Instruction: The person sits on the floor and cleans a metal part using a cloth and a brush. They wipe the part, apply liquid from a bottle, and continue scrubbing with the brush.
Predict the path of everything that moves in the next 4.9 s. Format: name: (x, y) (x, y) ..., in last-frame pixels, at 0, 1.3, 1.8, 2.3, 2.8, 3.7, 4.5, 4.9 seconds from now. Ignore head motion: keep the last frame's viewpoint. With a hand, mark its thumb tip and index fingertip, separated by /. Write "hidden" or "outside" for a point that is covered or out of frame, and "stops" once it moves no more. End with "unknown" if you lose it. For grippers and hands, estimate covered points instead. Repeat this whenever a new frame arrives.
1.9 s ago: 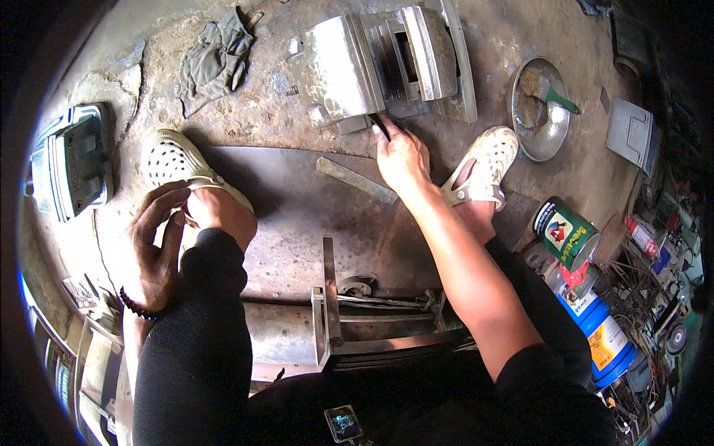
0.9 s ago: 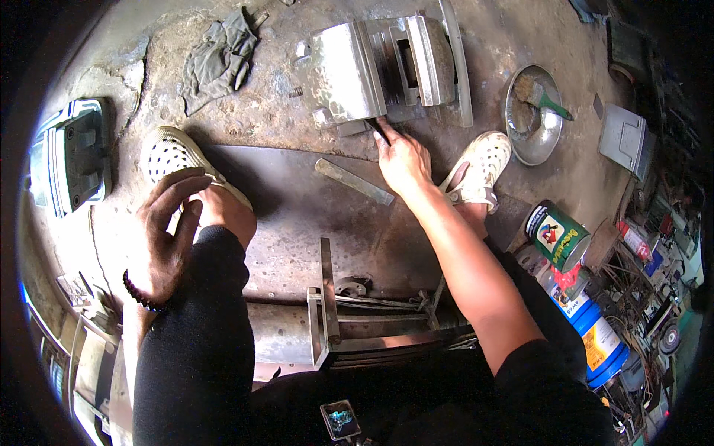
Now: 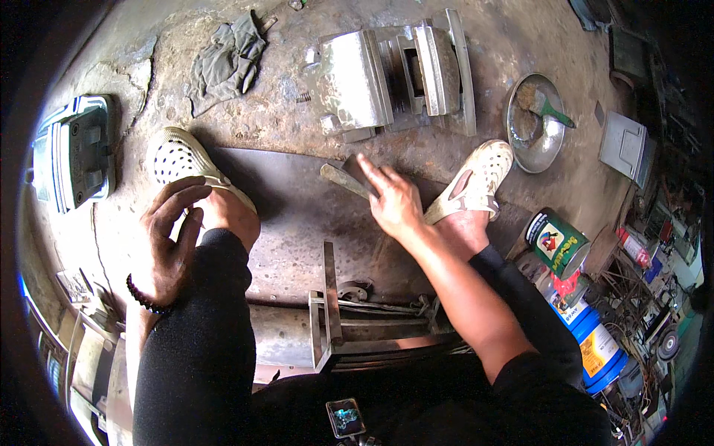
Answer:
small dark piece of sandpaper: (358, 173) (341, 197) (362, 145) (375, 148) (377, 147) (371, 146) (371, 151) (368, 143)
left hand: (196, 209)/(207, 187) (319, 180)/(319, 181) (252, 179)/(257, 178) (246, 178)/(252, 174) (247, 178)/(251, 173) (251, 177)/(253, 169) (206, 163)/(214, 150) (196, 163)/(203, 150)
right hand: (374, 195)/(364, 157) (359, 226)/(345, 184) (364, 155)/(370, 128) (370, 146)/(370, 147) (370, 148)/(373, 149) (371, 154)/(374, 147) (371, 158)/(374, 151) (371, 152)/(375, 136)

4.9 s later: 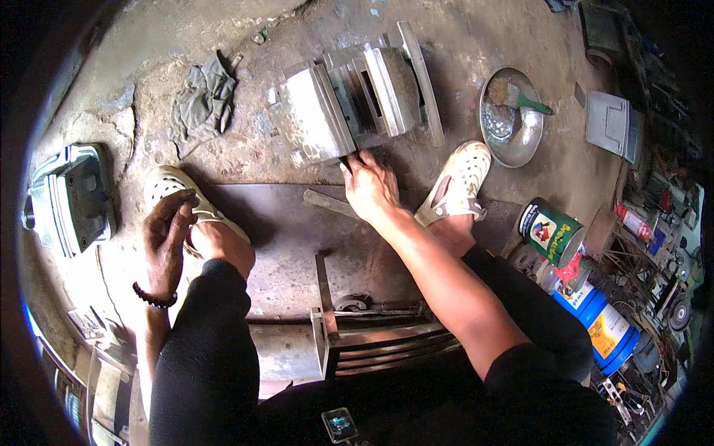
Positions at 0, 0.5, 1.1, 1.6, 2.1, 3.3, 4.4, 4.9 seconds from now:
left hand: (187, 207)/(192, 193) (192, 218)/(198, 205) (198, 217)/(203, 201) (204, 216)/(208, 200) (205, 215)/(211, 201) (205, 216)/(211, 202) (201, 209)/(206, 193) (211, 210)/(215, 194)

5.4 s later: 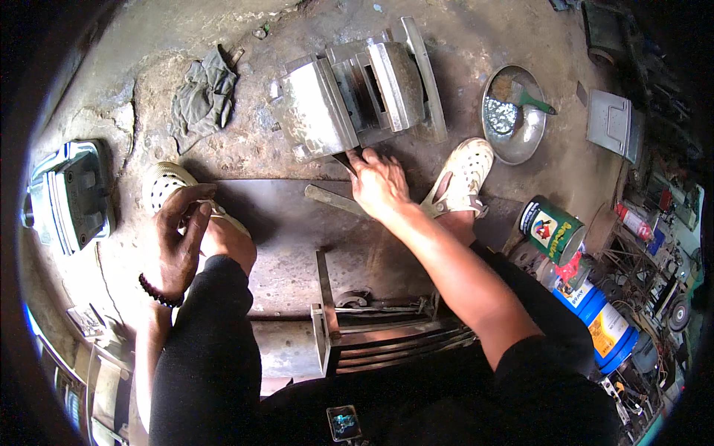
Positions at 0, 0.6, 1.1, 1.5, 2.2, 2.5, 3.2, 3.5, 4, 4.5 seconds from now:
small dark piece of sandpaper: (344, 161) (345, 160) (345, 161) (344, 161) (346, 158) (345, 156) (367, 180) (347, 162) stops
right hand: (357, 178)/(351, 150) (355, 176)/(352, 145) (354, 175)/(349, 145) (351, 172)/(350, 154) (352, 171)/(351, 150) (353, 171)/(350, 142) (372, 193)/(372, 172) (359, 178)/(354, 150) (349, 175)/(350, 150) (352, 172)/(346, 145)

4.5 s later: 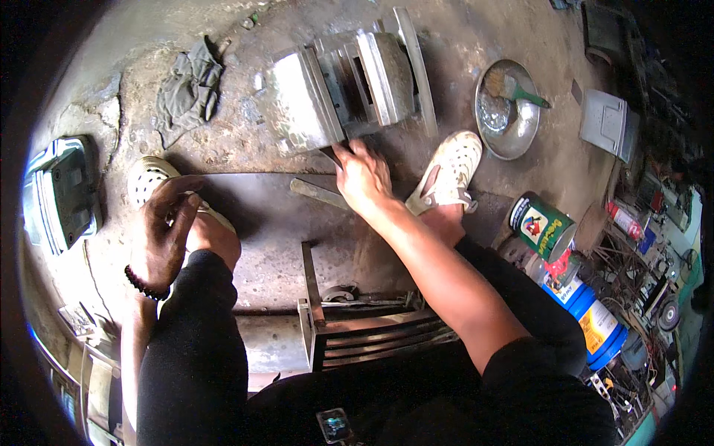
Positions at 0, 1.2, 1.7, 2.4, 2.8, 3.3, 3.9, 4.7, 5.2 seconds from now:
right hand: (339, 165)/(334, 138) (358, 161)/(348, 133) (348, 159)/(348, 133) (348, 153)/(342, 140) (354, 154)/(345, 136) (346, 157)/(336, 144) (355, 155)/(345, 140) (343, 154)/(337, 147) (353, 155)/(346, 140)

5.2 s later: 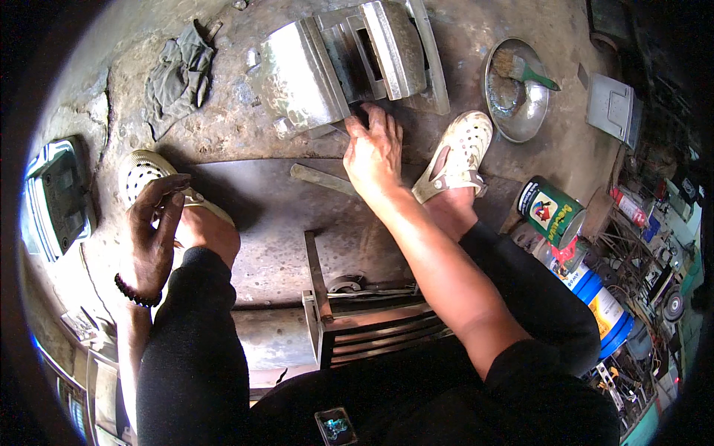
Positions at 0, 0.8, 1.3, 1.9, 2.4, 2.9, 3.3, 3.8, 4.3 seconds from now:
small dark piece of sandpaper: (341, 126) (323, 134) (332, 133) (336, 131) (330, 135) (347, 130) (352, 126) stops
right hand: (358, 137)/(350, 121) (341, 145)/(335, 132) (347, 143)/(338, 124) (353, 139)/(347, 121) (349, 144)/(340, 125) (366, 139)/(352, 116) (365, 140)/(354, 110) (360, 139)/(349, 111) (355, 140)/(347, 112)

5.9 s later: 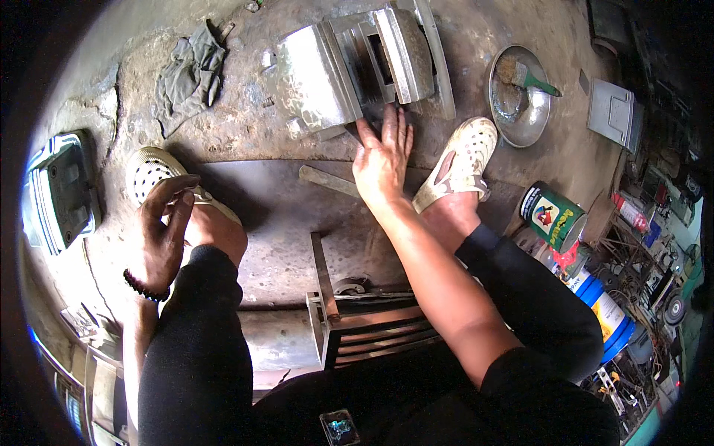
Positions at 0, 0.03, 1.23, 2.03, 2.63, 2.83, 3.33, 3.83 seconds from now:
small dark piece of sandpaper: (354, 130) (350, 131) (355, 125) (348, 128) (347, 128) (338, 129) (356, 125) (351, 135)
right hand: (359, 144)/(358, 119) (360, 145)/(359, 119) (354, 139)/(361, 111) (357, 145)/(352, 117) (344, 136)/(351, 112) (344, 142)/(344, 114) (355, 136)/(358, 111) (360, 149)/(351, 122)

